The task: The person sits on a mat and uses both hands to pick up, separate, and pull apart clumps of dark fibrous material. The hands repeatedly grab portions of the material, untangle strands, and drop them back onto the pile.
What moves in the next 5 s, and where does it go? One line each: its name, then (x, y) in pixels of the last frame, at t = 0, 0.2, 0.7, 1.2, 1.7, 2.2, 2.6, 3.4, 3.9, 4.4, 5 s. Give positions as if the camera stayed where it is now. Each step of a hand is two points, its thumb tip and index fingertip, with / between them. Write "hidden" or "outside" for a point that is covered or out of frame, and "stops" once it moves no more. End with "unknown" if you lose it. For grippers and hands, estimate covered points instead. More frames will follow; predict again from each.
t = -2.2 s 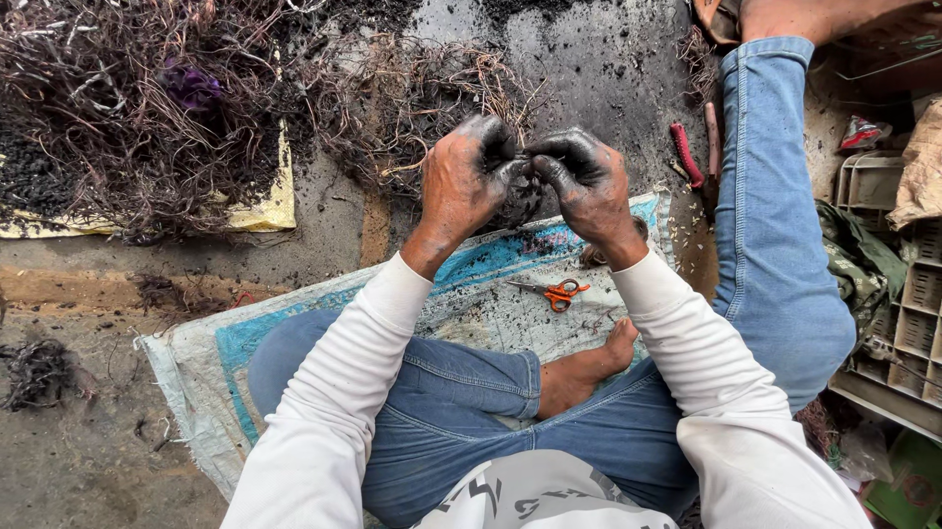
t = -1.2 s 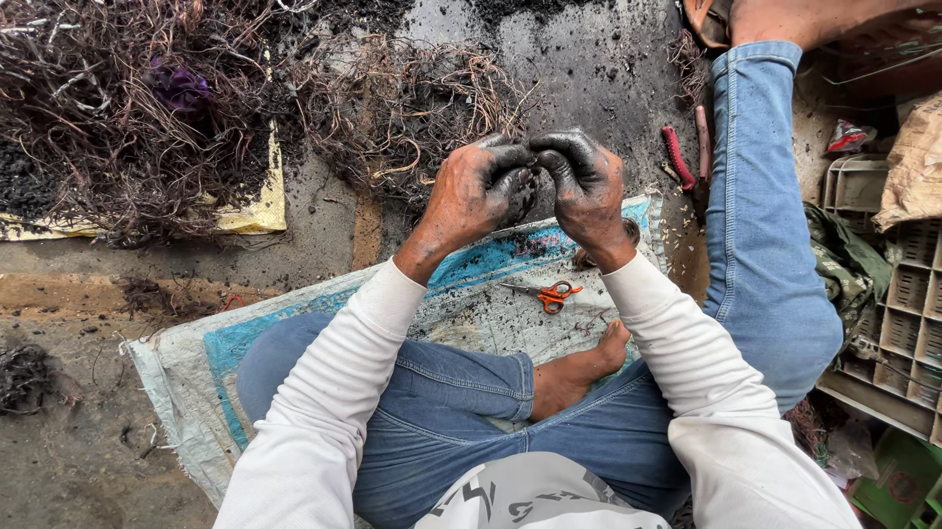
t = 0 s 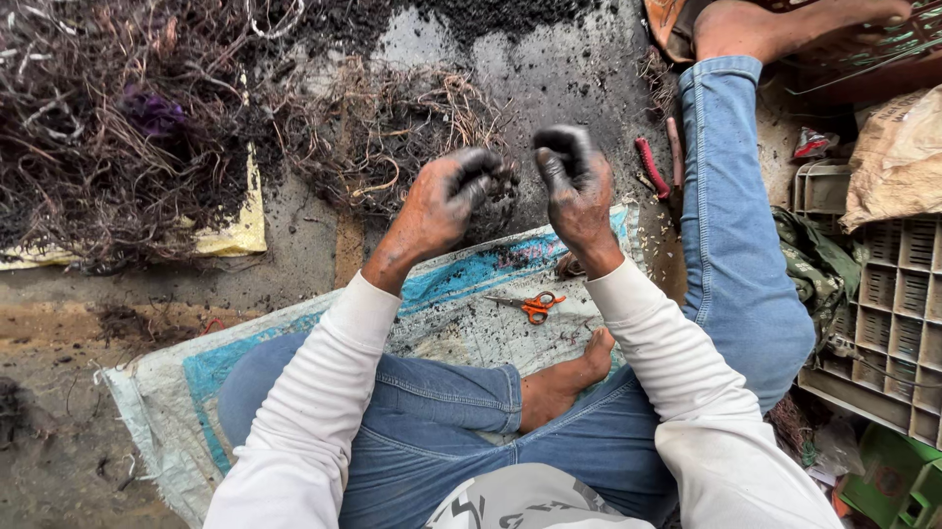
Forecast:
small tangle of charred wire: (495, 197) (489, 201) (490, 201) (491, 203) (486, 203) (473, 198) (476, 196) (488, 201) (491, 200) (490, 199) (498, 202)
left hand: (493, 183)/(501, 172) (488, 176)/(489, 174) (487, 176)/(484, 166) (489, 169)/(488, 176) (485, 171)/(482, 173) (470, 152)/(476, 162) (467, 150)/(459, 160) (498, 182)/(502, 146) (499, 175)/(478, 181) (493, 171)/(489, 158) (498, 176)/(498, 167)
right hand: (532, 151)/(533, 142) (499, 185)/(501, 167) (510, 174)/(510, 173) (518, 162)/(516, 167) (511, 167)/(510, 160) (496, 179)/(506, 168) (507, 169)/(509, 161) (514, 168)/(510, 159) (518, 167)/(518, 158) (503, 179)/(510, 156) (519, 166)/(517, 160)

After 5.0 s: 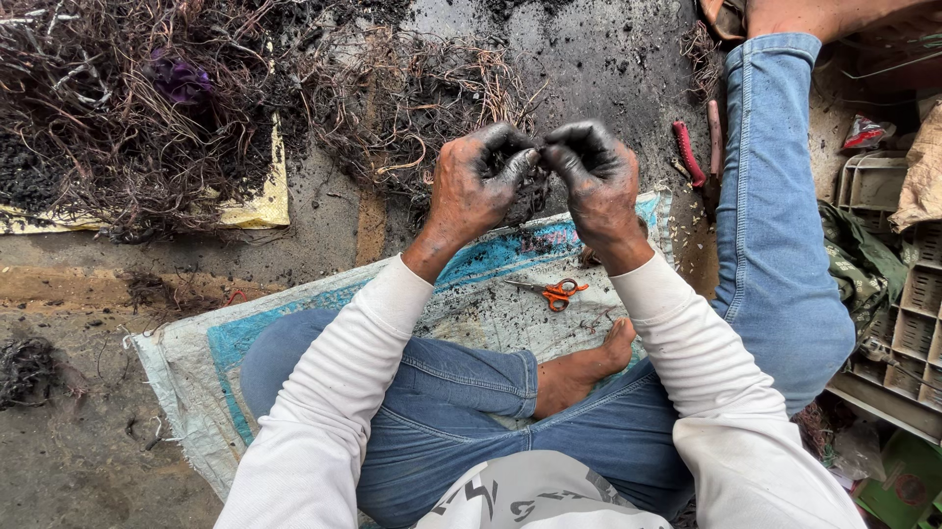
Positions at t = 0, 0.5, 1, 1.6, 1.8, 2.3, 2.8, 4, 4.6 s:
small tangle of charred wire: (530, 185) (531, 180) (530, 189) (525, 195) (522, 196) (518, 184) (517, 184) (553, 182) (539, 190)
left hand: (532, 157)/(533, 148) (533, 155)/(535, 142) (537, 159)/(536, 151) (530, 153)/(525, 145) (533, 154)/(530, 144) (520, 140)/(522, 132) (514, 136)/(518, 125) (559, 191)/(552, 167) (548, 165)/(536, 166)
right hand: (554, 148)/(553, 141) (564, 132)/(551, 117) (554, 133)/(553, 134) (534, 165)/(535, 145) (536, 162)/(543, 147) (556, 144)/(548, 127) (566, 141)/(551, 146) (584, 157)/(587, 129) (550, 172)/(554, 151)

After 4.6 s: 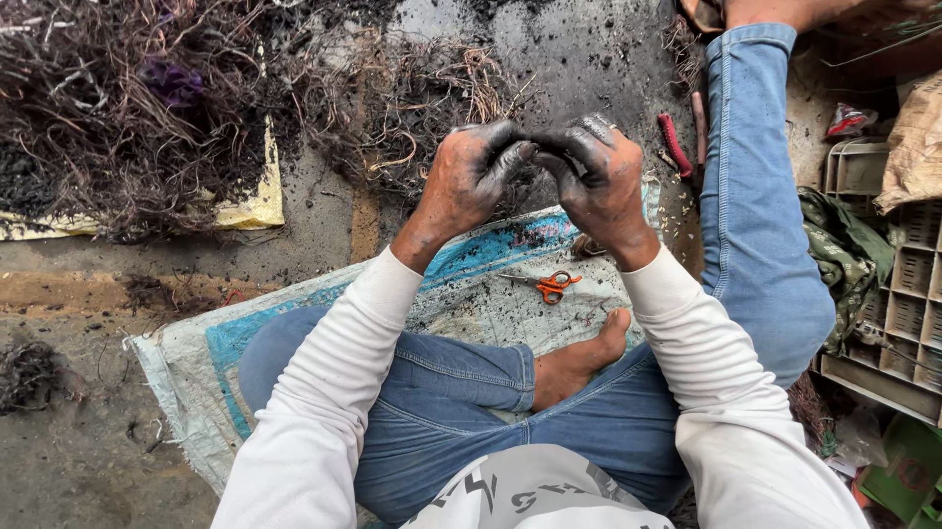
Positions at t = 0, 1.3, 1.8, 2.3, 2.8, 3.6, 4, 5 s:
small tangle of charred wire: (523, 173) (523, 163) (523, 161) (507, 163) (511, 164) stops
left hand: (530, 149)/(519, 152) (513, 144)/(525, 141) (513, 140)/(517, 138) (509, 128)/(519, 129) (506, 136)/(512, 125) (518, 152)/(525, 130) (522, 156)/(523, 141) (525, 155)/(531, 149)
right hand: (532, 155)/(534, 134) (571, 129)/(553, 123) (547, 143)/(545, 143) (539, 145)/(531, 147) (579, 123)/(553, 127) (547, 148)/(541, 142) (532, 150)/(536, 131) (530, 150)/(530, 136)

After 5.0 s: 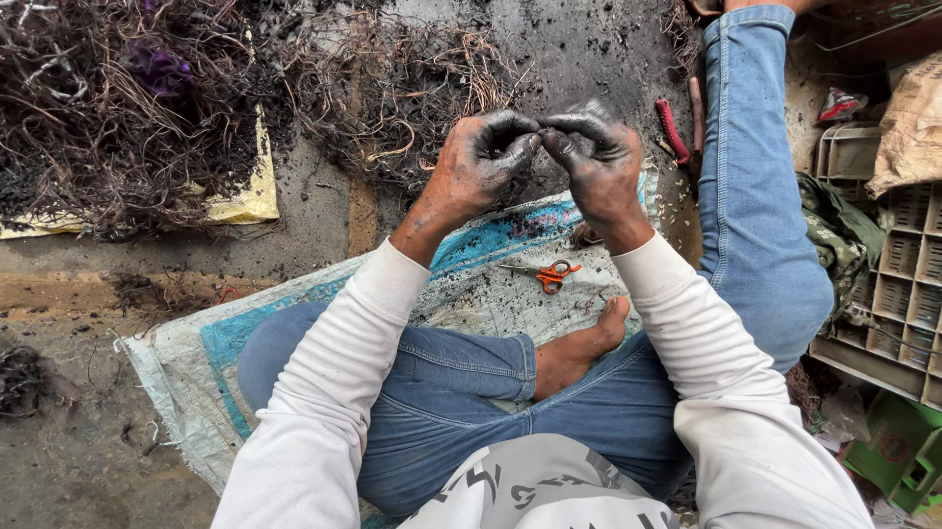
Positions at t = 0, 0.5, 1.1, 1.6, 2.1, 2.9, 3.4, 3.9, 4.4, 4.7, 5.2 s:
left hand: (535, 143)/(540, 137) (529, 145)/(536, 137) (535, 153)/(537, 134) (530, 142)/(535, 141) (531, 145)/(533, 137) (526, 141)/(530, 134) (518, 131)/(532, 130) (519, 136)/(530, 141) (519, 134)/(527, 140) (527, 137)/(535, 144) (517, 132)/(528, 143)
right hand: (540, 138)/(540, 124) (540, 133)/(539, 123) (546, 143)/(556, 131) (535, 148)/(545, 129) (538, 142)/(542, 127) (529, 138)/(536, 122) (556, 117)/(562, 83) (558, 118)/(566, 112) (538, 137)/(542, 119) (552, 130)/(552, 121) (565, 117)/(554, 104)

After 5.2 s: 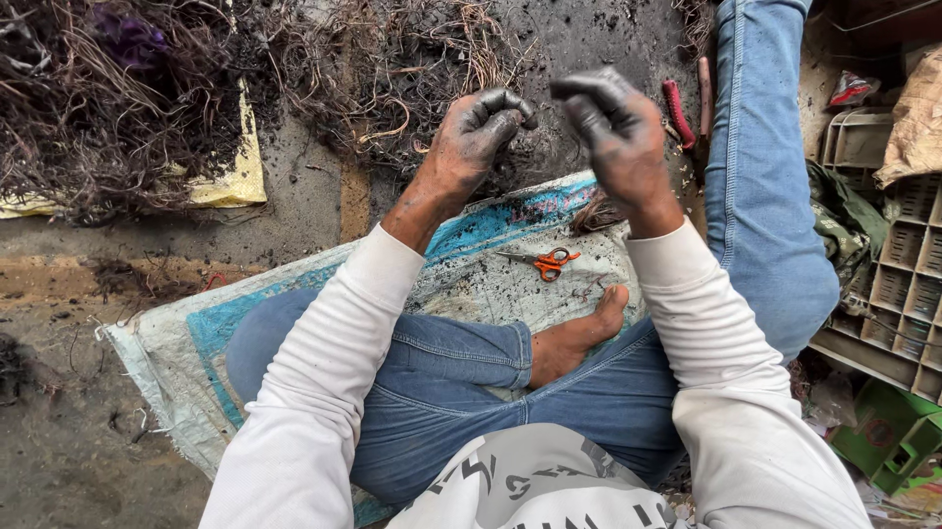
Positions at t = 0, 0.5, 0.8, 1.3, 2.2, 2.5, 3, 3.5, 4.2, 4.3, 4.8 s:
small tangle of charred wire: (518, 144) (524, 143) (531, 146) (531, 143) (535, 138) (530, 135) (535, 142) (533, 141) (540, 147) (537, 153) (570, 167)
left hand: (520, 116)/(531, 128) (534, 123)/(533, 114) (536, 126)/(540, 115) (535, 122)/(533, 109) (540, 125)/(543, 120) (535, 121)/(539, 111) (542, 131)/(549, 130) (539, 129)/(544, 125) (545, 132)/(553, 127) (542, 131)/(551, 126) (580, 156)/(582, 141)
right hand: (572, 102)/(561, 87) (539, 128)/(554, 119) (544, 122)/(563, 117) (541, 127)/(544, 110) (551, 115)/(556, 107) (548, 116)/(555, 107) (600, 84)/(578, 96) (566, 104)/(571, 106) (557, 116)/(560, 121) (569, 109)/(567, 113) (588, 139)/(587, 130)

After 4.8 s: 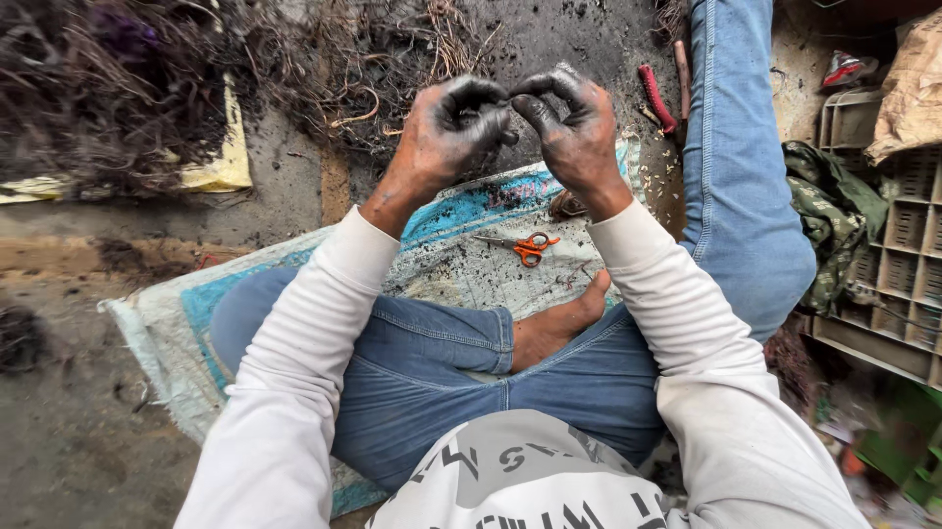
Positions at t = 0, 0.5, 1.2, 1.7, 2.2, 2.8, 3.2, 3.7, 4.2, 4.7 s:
small tangle of charred wire: (500, 129) (544, 209) (652, 260) (670, 283) (654, 291) (620, 224) (575, 205) (595, 208) (618, 211) (619, 217)
left hand: (505, 116)/(508, 103) (547, 184)/(556, 164) (670, 215)/(671, 206) (711, 252)/(709, 240) (675, 250)/(670, 234) (619, 180)/(618, 159) (575, 166)/(575, 161) (599, 163)/(595, 166) (634, 168)/(628, 160) (643, 165)/(640, 164)
right hand: (517, 102)/(517, 94) (584, 167)/(571, 152) (756, 157)/(728, 145) (709, 219)/(706, 195) (685, 262)/(672, 251) (655, 178)/(642, 174) (602, 164)/(593, 160) (641, 155)/(614, 139) (643, 161)/(637, 153) (634, 166)/(628, 157)

